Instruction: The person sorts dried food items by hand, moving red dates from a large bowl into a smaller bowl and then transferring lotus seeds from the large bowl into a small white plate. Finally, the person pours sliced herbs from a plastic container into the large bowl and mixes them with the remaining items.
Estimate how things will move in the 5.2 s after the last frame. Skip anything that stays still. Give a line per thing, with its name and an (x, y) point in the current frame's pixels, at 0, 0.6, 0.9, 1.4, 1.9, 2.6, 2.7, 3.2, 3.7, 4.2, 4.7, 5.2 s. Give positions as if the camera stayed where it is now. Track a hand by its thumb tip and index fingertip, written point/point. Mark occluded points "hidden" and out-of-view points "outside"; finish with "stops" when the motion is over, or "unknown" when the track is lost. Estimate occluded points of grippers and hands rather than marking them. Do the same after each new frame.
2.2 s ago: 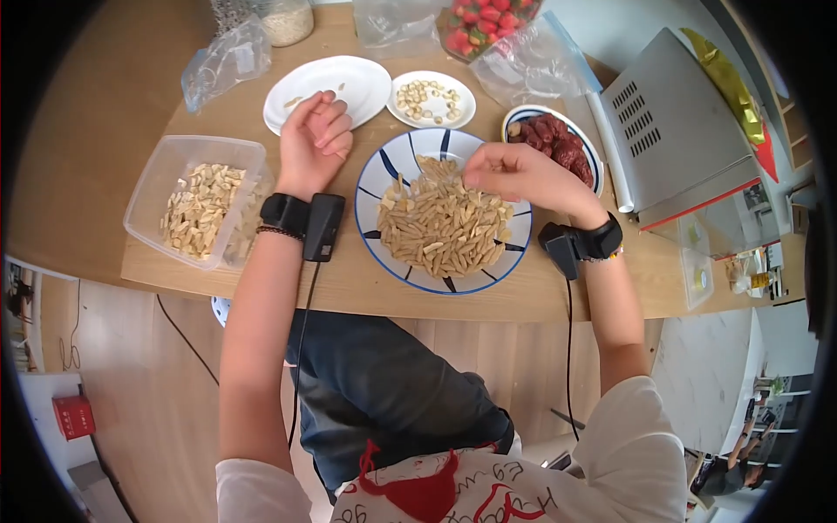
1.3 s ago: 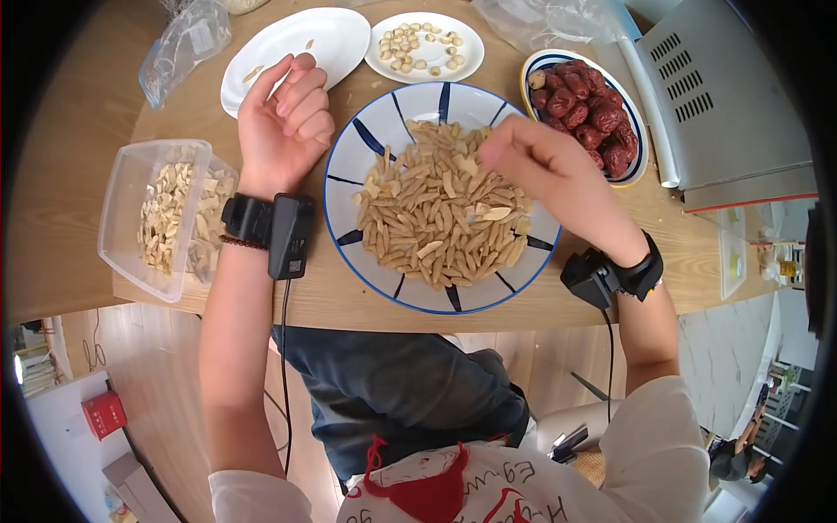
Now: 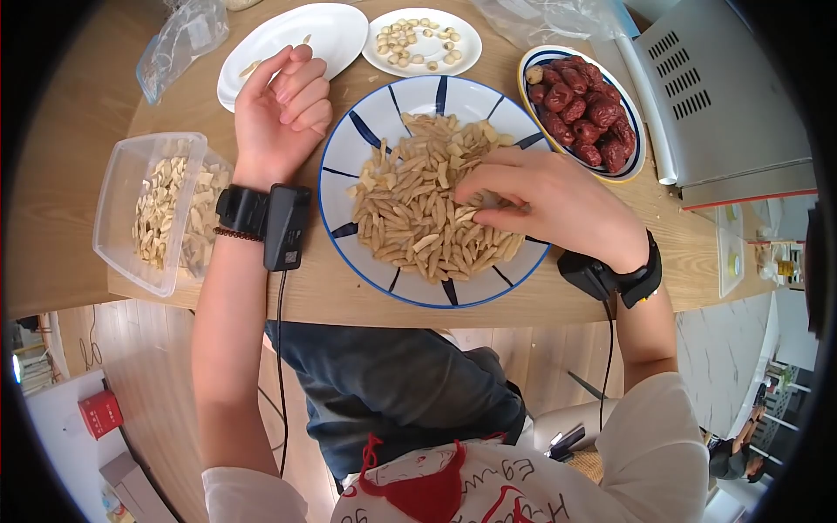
bunch of pale dried herb slices: (481, 207) (537, 131) (544, 138) (473, 160) (530, 123) (489, 158) (515, 153) (495, 148) (475, 144) (454, 140) (503, 137) (472, 161)
right hand: (484, 217)/(475, 194) (544, 121)/(520, 135) (522, 111)/(501, 131) (465, 178)/(472, 153) (524, 134)/(509, 133) (483, 170)/(493, 159) (483, 163)/(493, 157) (471, 137)/(457, 138) (460, 163)/(465, 142) (463, 155)/(466, 153) (476, 128)/(463, 142) (452, 193)/(451, 174)

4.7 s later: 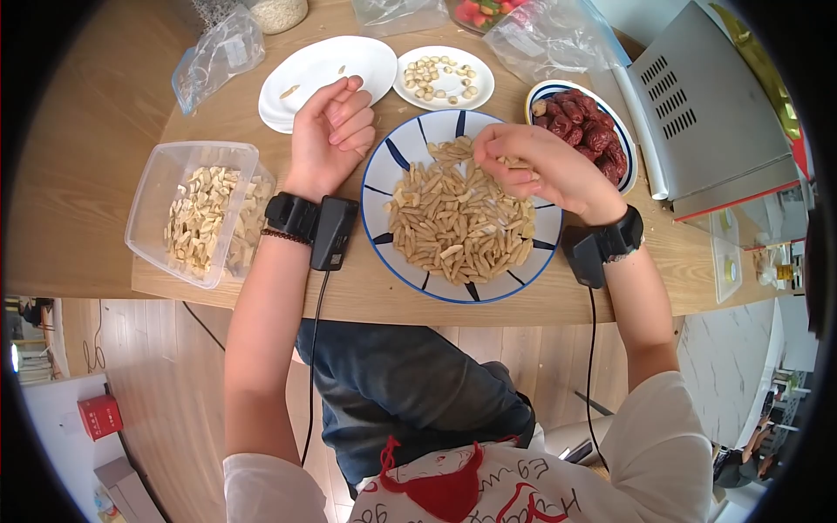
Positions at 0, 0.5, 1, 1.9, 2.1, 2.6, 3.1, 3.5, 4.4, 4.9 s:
bunch of pale dried herb slices: (514, 162) (489, 183) (498, 168) hidden hidden hidden hidden hidden (571, 130) hidden
right hand: (493, 155)/(483, 166) (473, 209)/(471, 194) (494, 160)/(489, 174) (506, 158)/(509, 151) (503, 169)/(507, 155) (506, 172)/(505, 151) (509, 167)/(508, 156) (524, 175)/(522, 162) (566, 107)/(561, 132) (515, 170)/(509, 157)

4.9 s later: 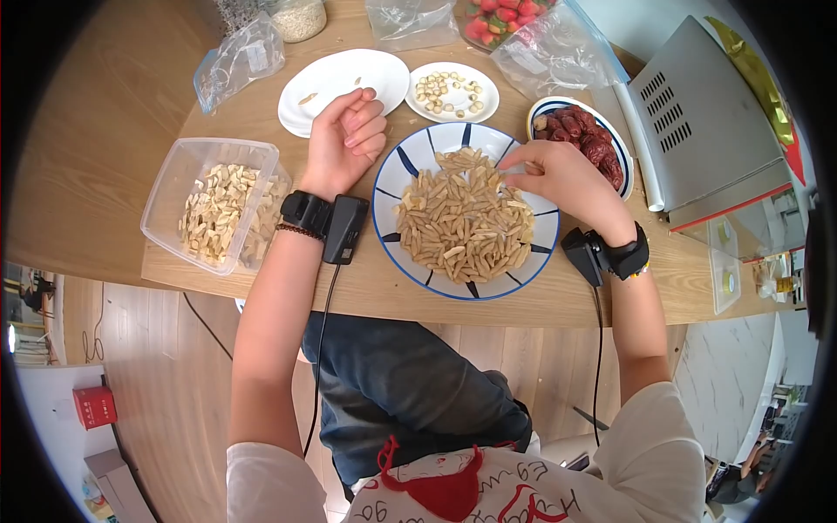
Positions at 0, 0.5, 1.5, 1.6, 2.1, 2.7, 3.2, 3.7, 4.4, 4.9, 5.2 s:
bunch of pale dried herb slices: hidden hidden (441, 67) (314, 68) (193, 190) hidden hidden hidden hidden hidden hidden
broad pale dried herb slice: hidden hidden hidden hidden hidden (399, 210) (399, 210) (399, 210) (395, 210) (421, 191) (368, 124)
left hand: (359, 93)/(366, 98) (359, 93)/(365, 99) (357, 92)/(359, 108) (354, 93)/(352, 112) (354, 96)/(371, 96) (352, 96)/(360, 99) (349, 95)/(359, 101) stops
right hand: (515, 178)/(510, 167) (506, 188)/(501, 176) (392, 98)/(402, 90) (275, 114)/(293, 98) (161, 196)/(176, 180) (384, 158)/(389, 153) (419, 218)/(406, 199) (428, 181)/(419, 172) (407, 212)/(403, 199) (419, 188)/(423, 185) (372, 135)/(385, 134)

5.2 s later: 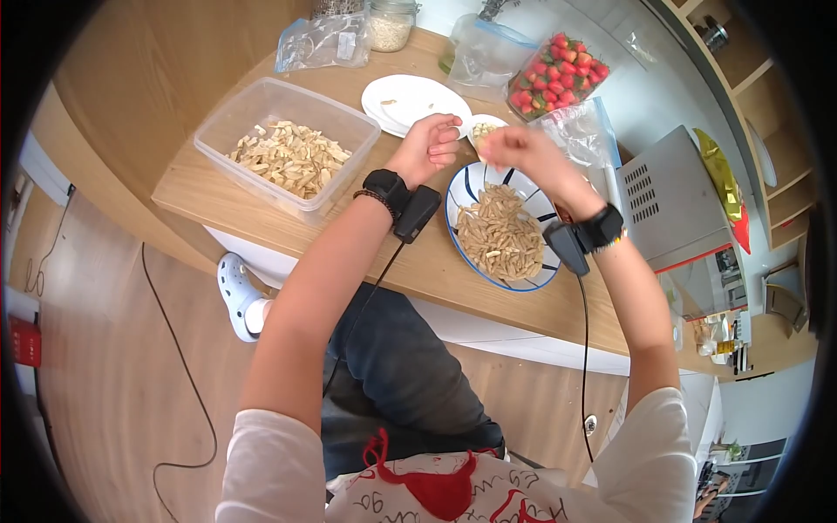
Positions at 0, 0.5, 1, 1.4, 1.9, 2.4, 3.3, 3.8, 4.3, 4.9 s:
small pale dried herb pieces: hidden hidden hidden hidden hidden (461, 210) (462, 214) (469, 210) (468, 199) (389, 106)
right hand: (481, 149)/(481, 153) (378, 85)/(366, 90) (485, 205)/(480, 196) (478, 218)/(476, 208) (480, 217)/(482, 207) (472, 216)/(474, 209) (469, 217)/(469, 208) (477, 217)/(475, 207) (476, 204)/(477, 196) (409, 106)/(411, 98)

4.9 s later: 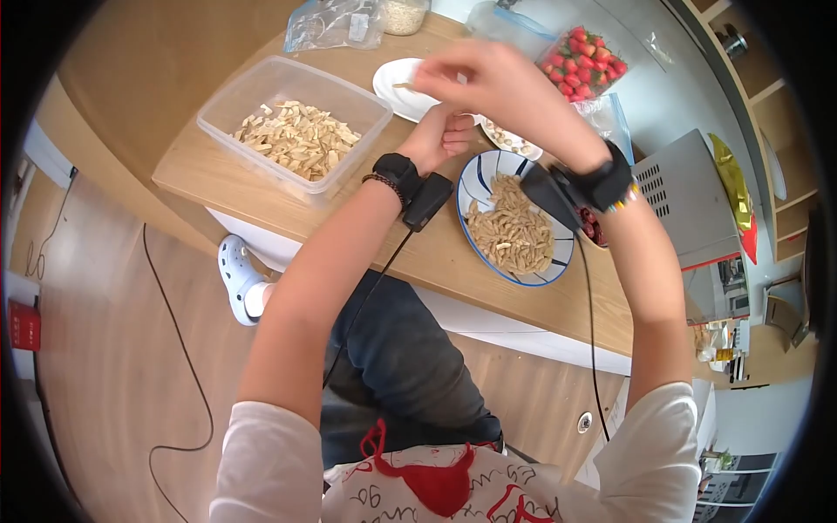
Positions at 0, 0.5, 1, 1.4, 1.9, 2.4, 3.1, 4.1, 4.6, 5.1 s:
long pale dried herb slice: (507, 243) (507, 243) (501, 244) (457, 66) hidden hidden hidden hidden hidden hidden
right hand: (427, 87)/(429, 79) (507, 166)/(499, 157) (512, 245)/(510, 237) (473, 69)/(460, 74) (521, 237)/(515, 229) (489, 224)/(488, 214) (494, 220)/(498, 214) (490, 228)/(489, 219) (488, 214)/(488, 208) (419, 52)/(416, 51)

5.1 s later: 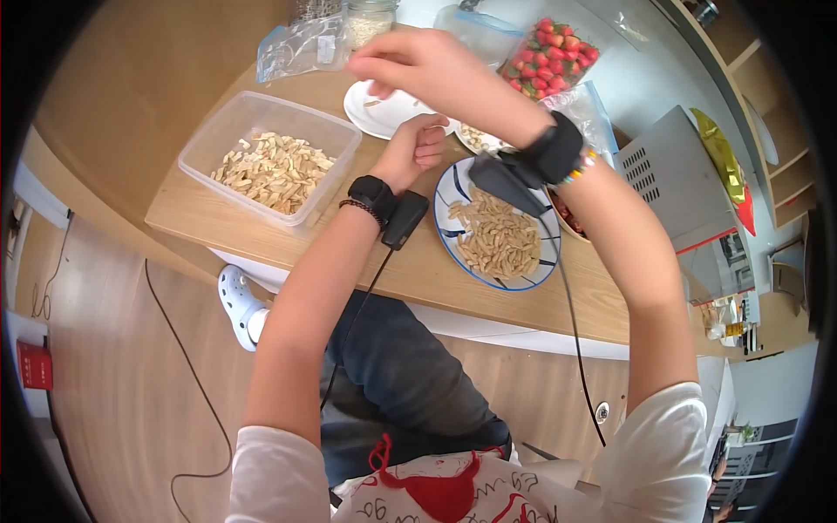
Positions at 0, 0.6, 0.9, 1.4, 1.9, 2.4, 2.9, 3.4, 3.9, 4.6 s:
left hand: (437, 117)/(441, 124) (438, 119)/(444, 127) (441, 119)/(447, 128) (442, 119)/(448, 128) (443, 120)/(448, 129) (444, 121)/(451, 129) (474, 126)/(486, 138) (522, 229)/(521, 222) (501, 235)/(501, 226) (498, 248)/(492, 241)
right hand: (368, 76)/(367, 75) (496, 270)/(488, 257) (493, 268)/(490, 257) (499, 263)/(498, 252) (514, 226)/(515, 217) (525, 203)/(518, 199) (533, 197)/(517, 193) (549, 186)/(525, 180) stops

